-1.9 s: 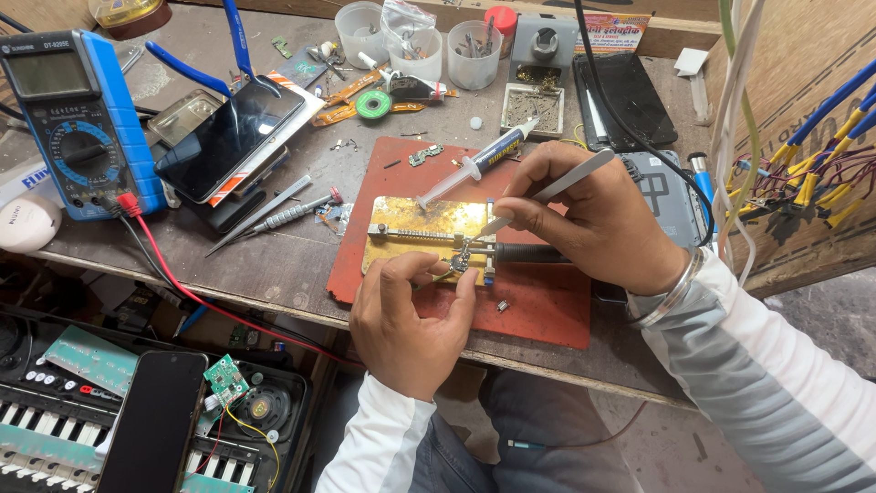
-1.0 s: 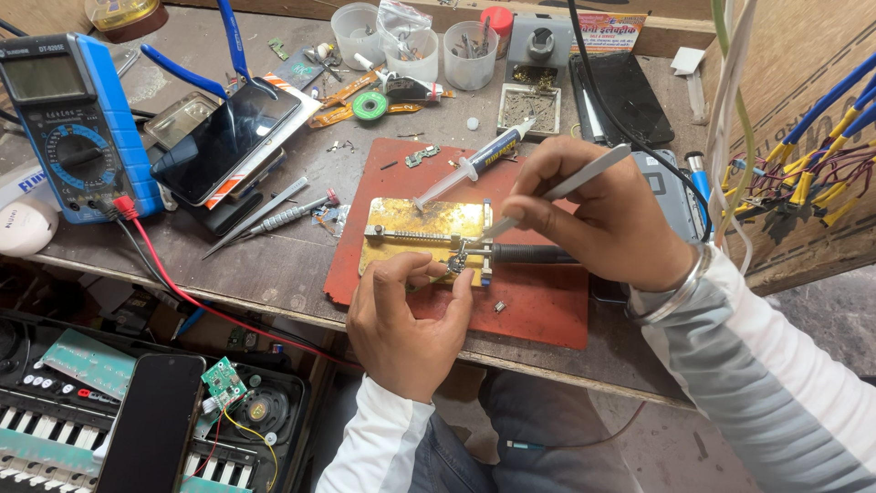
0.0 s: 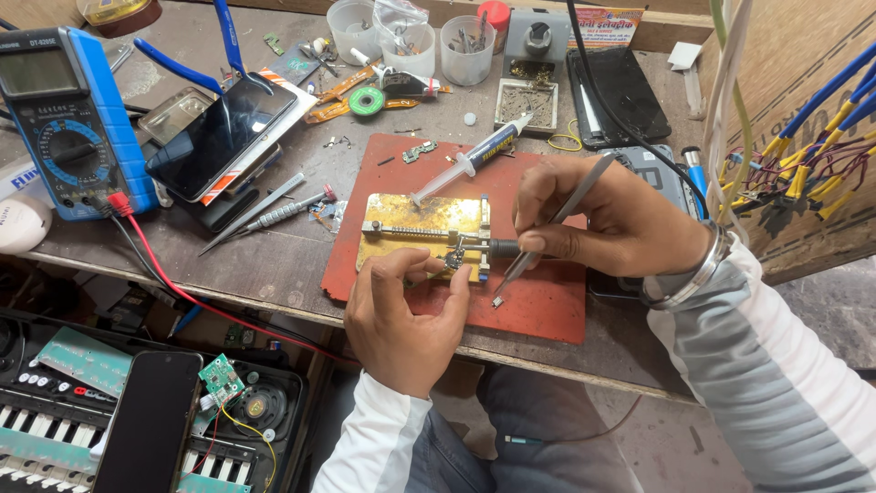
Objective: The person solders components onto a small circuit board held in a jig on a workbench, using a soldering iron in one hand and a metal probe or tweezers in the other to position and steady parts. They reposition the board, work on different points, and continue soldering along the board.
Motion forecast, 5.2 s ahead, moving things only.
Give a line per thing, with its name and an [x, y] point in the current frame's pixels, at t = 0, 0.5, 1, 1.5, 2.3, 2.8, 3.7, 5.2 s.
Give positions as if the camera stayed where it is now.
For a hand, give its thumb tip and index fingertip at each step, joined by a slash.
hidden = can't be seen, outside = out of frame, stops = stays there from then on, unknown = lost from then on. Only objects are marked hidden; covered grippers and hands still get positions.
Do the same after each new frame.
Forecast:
metal tweezers: [558, 219] [639, 266] [607, 296] [619, 283] [615, 290] stops
right hand: [525, 249]/[531, 229] [592, 288]/[601, 261] [591, 300]/[614, 277] [591, 279]/[629, 253] [565, 294]/[614, 250] [564, 292]/[611, 248] stops

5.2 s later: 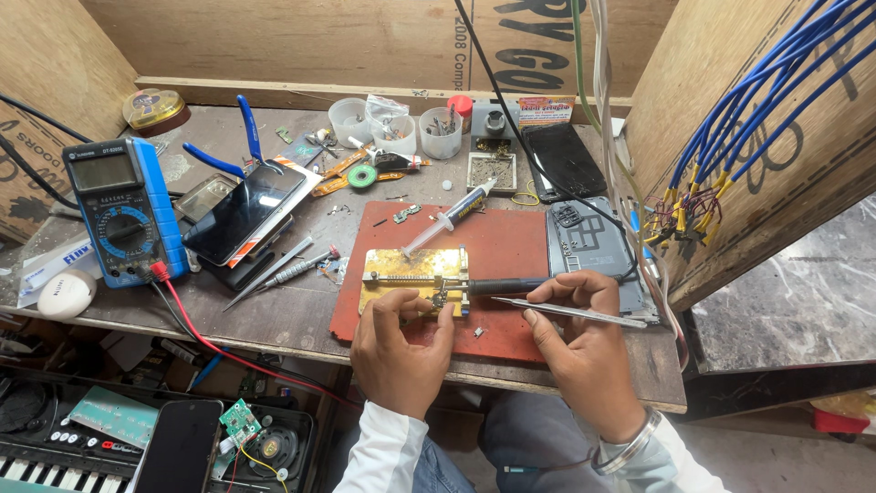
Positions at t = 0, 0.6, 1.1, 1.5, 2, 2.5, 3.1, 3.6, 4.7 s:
metal tweezers: [568, 311] [569, 311] [571, 311] [570, 312] [567, 311] [565, 320] [569, 326] [563, 326] [551, 323]
right hand: [532, 318]/[561, 280] [532, 319]/[561, 281] [532, 320]/[562, 280] [532, 318]/[562, 281] [530, 320]/[559, 280] [529, 331]/[556, 287] [527, 335]/[545, 300] [525, 336]/[538, 304] [518, 332]/[533, 306]

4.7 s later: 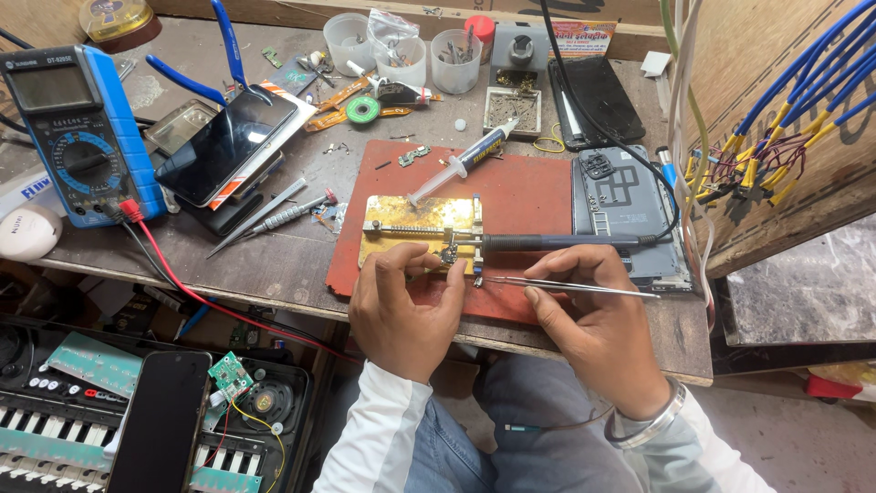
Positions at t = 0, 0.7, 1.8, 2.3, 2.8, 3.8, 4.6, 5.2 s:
metal tweezers: [574, 286] [569, 297] [560, 308] [568, 303] [589, 281] [565, 182] [547, 212] [547, 210]
tiny silver charging connector: [479, 281] [479, 281] [475, 279] [478, 280] [491, 265] [479, 200] [456, 233] [456, 231]
right hand: [535, 294]/[555, 267] [534, 300]/[553, 273] [532, 316]/[535, 307] [535, 301]/[551, 291] [567, 282]/[585, 272] [532, 193]/[547, 184] [514, 231]/[532, 220] [518, 227]/[532, 217]

